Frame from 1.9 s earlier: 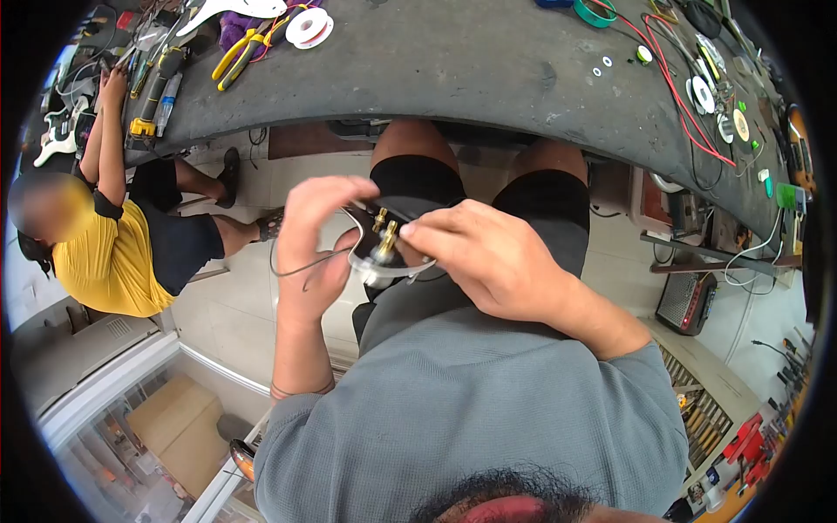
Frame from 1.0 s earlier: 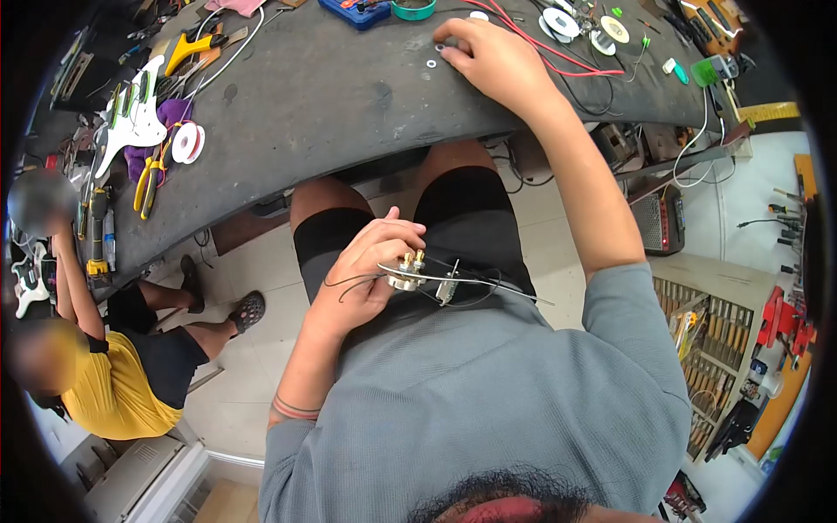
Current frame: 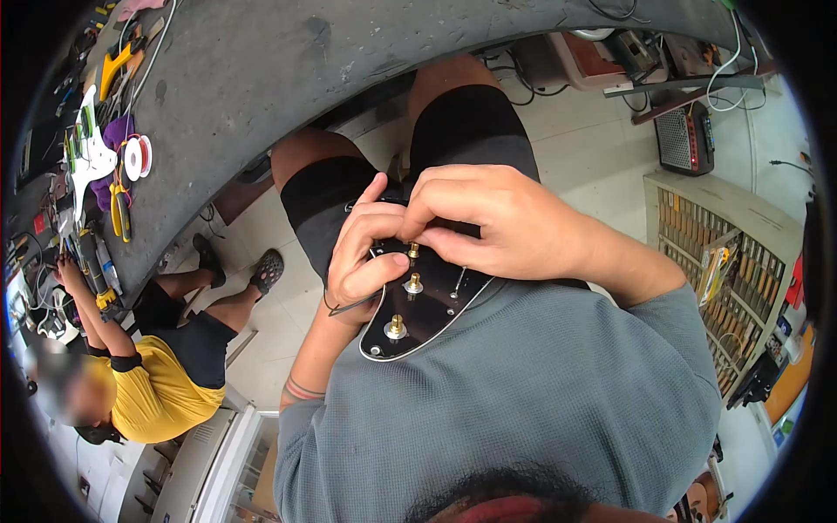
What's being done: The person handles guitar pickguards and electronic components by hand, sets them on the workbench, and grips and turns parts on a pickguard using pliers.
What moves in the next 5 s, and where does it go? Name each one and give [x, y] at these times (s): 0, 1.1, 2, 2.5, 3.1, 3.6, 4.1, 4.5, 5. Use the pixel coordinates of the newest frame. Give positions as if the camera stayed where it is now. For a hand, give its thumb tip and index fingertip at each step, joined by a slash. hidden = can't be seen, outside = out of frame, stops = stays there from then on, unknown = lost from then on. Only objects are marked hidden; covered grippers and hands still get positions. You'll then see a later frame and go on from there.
black pickguard with potentiometers and wires: [429, 281] [442, 279] [453, 275] [452, 269] [452, 279] [454, 277] [453, 272] stops
small metal washer: [411, 242] [409, 264] hidden hidden hidden hidden hidden hidden hidden
small metal nut: outside outside outside [403, 198] [423, 257] [423, 260] [419, 256] stops
left hand: [406, 263]/[404, 239] [419, 260]/[409, 260] [430, 280]/[423, 274] [425, 276]/[420, 270] [431, 276]/[421, 273] [424, 272]/[416, 272] [420, 262]/[408, 269] [413, 258]/[398, 267] [416, 257]/[402, 266]
right hand: [431, 240]/[424, 230] [428, 259]/[407, 248] outside [420, 187]/[422, 173] [449, 257]/[440, 247] [442, 265]/[426, 258] [438, 261]/[428, 251] stops

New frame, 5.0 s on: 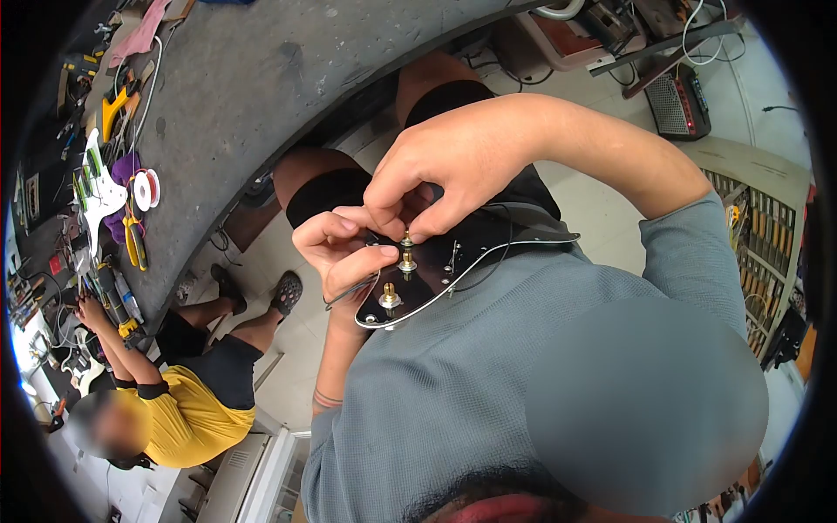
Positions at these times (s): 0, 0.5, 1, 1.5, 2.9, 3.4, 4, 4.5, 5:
black pickguard with potentiometers and wires: [441, 251] [438, 246] [436, 248] [438, 248] [479, 151] [428, 216] [444, 222] [448, 224] [443, 232]
left hand: [407, 245]/[391, 252] [415, 249]/[394, 246] [415, 248]/[396, 247] [417, 246]/[397, 242] [442, 100]/[420, 78] [402, 159]/[378, 136] [414, 171]/[396, 145] [417, 171]/[401, 144] [418, 171]/[405, 145]
right hand: [422, 240]/[414, 232] [418, 241]/[416, 229] [402, 238]/[415, 232] [412, 237]/[416, 231] [470, 73]/[434, 62] [422, 149]/[397, 125] [441, 168]/[410, 139] [444, 167]/[413, 134] [450, 168]/[416, 137]

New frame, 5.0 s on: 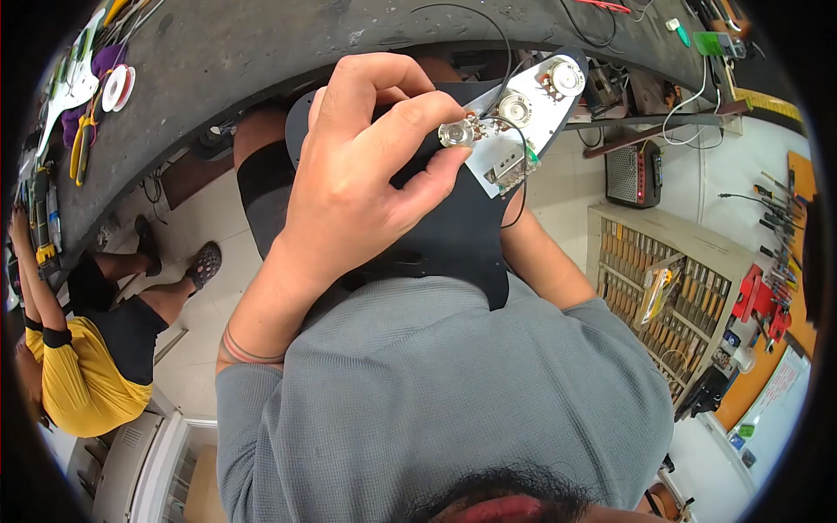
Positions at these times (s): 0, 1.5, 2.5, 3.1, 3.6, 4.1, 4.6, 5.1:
black pickguard with potentiometers and wires: [438, 212] [433, 217] [426, 205] [415, 211] [343, 204] [360, 194] [393, 242] [401, 238]
left hand: [439, 143]/[451, 109] [434, 149]/[446, 107] [426, 148]/[423, 90] [429, 158]/[415, 109] [346, 159]/[287, 136] [353, 148]/[305, 116] [407, 136]/[409, 82] [444, 126]/[436, 84]
right hand: [458, 154]/[431, 117] [458, 154]/[433, 118] [489, 214]/[480, 190] outside outside [493, 48]/[413, 28] [548, 57]/[417, 35] [564, 86]/[443, 43]

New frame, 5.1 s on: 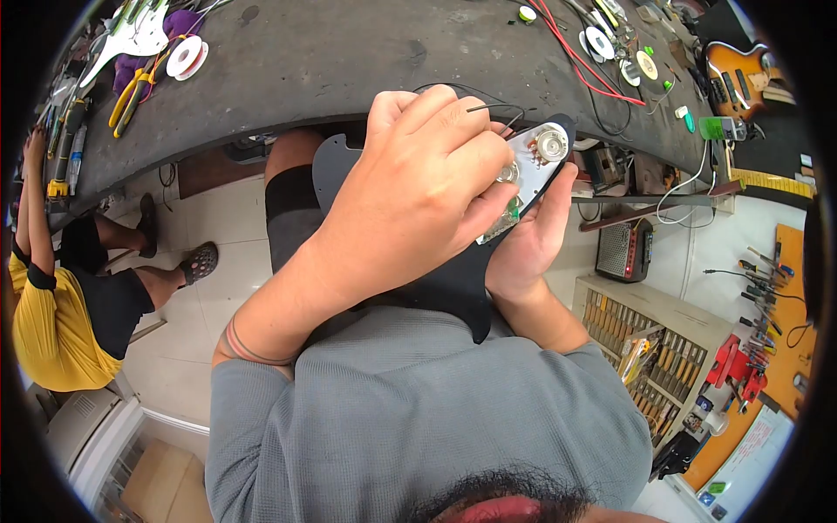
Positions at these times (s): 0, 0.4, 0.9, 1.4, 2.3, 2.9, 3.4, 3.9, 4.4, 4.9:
black pickguard with potentiometers and wires: [445, 272] [445, 271] [435, 247] [434, 245] [433, 266] [431, 228] [446, 224] [434, 211] [256, 55] [193, 59]
left hand: [495, 192]/[502, 161] [495, 191]/[496, 162] [493, 177]/[514, 163] [499, 159]/[516, 143] [544, 182]/[548, 157] [592, 102]/[564, 108] [379, 105]/[386, 85] [358, 234]/[369, 218] [181, 110]/[201, 98] [124, 114]/[142, 97]
right hand: [584, 174]/[507, 127] [592, 177]/[524, 131] [585, 171]/[512, 127] [584, 171]/[521, 132] [589, 180]/[550, 145] [572, 156]/[502, 126] [583, 163]/[522, 128] [574, 141]/[524, 108] [509, 113]/[492, 86] [495, 161]/[475, 146]

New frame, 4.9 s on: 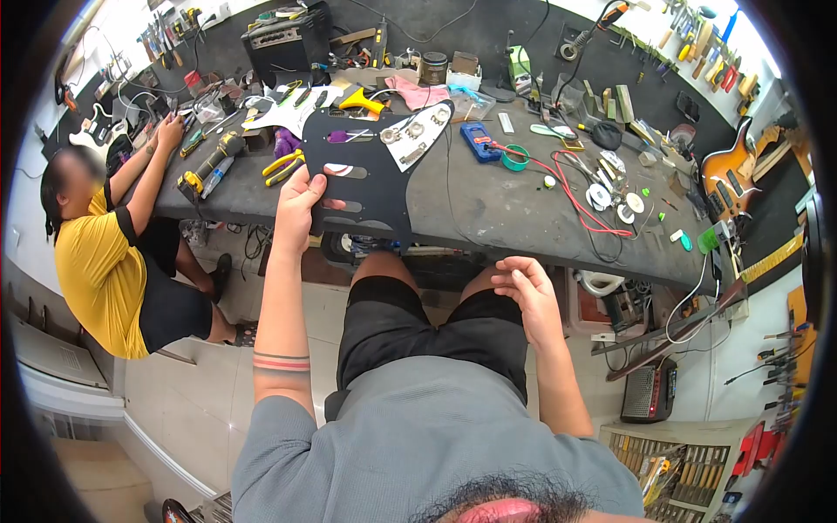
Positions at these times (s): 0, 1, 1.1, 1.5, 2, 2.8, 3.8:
black pickguard with potentiometers and wires: [370, 167] [373, 183] [376, 180] [374, 188] [388, 192] [470, 278] [475, 301]
left hand: [322, 171]/[333, 170] [332, 178]/[343, 173] [333, 179]/[344, 176] [334, 187]/[344, 187] [345, 187]/[355, 188] [412, 276]/[415, 281] [473, 274]/[483, 253]
right hand: [517, 270]/[506, 261] [569, 306]/[557, 306] [624, 397]/[612, 404] [595, 460]/[589, 454] [633, 467]/[626, 454] [535, 248]/[506, 237] [530, 265]/[493, 257]

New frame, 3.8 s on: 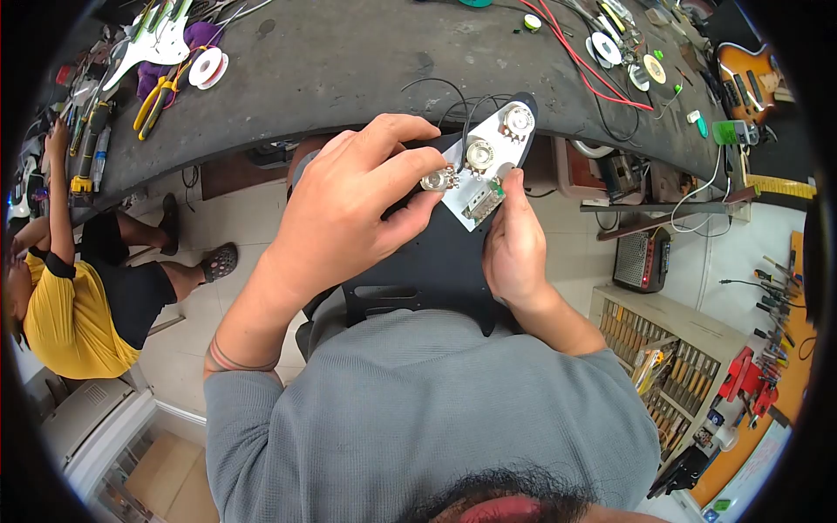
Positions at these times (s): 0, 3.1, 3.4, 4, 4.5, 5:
black pickguard with potentiometers and wires: [432, 242] hidden hidden [392, 185] [353, 190] [337, 179]

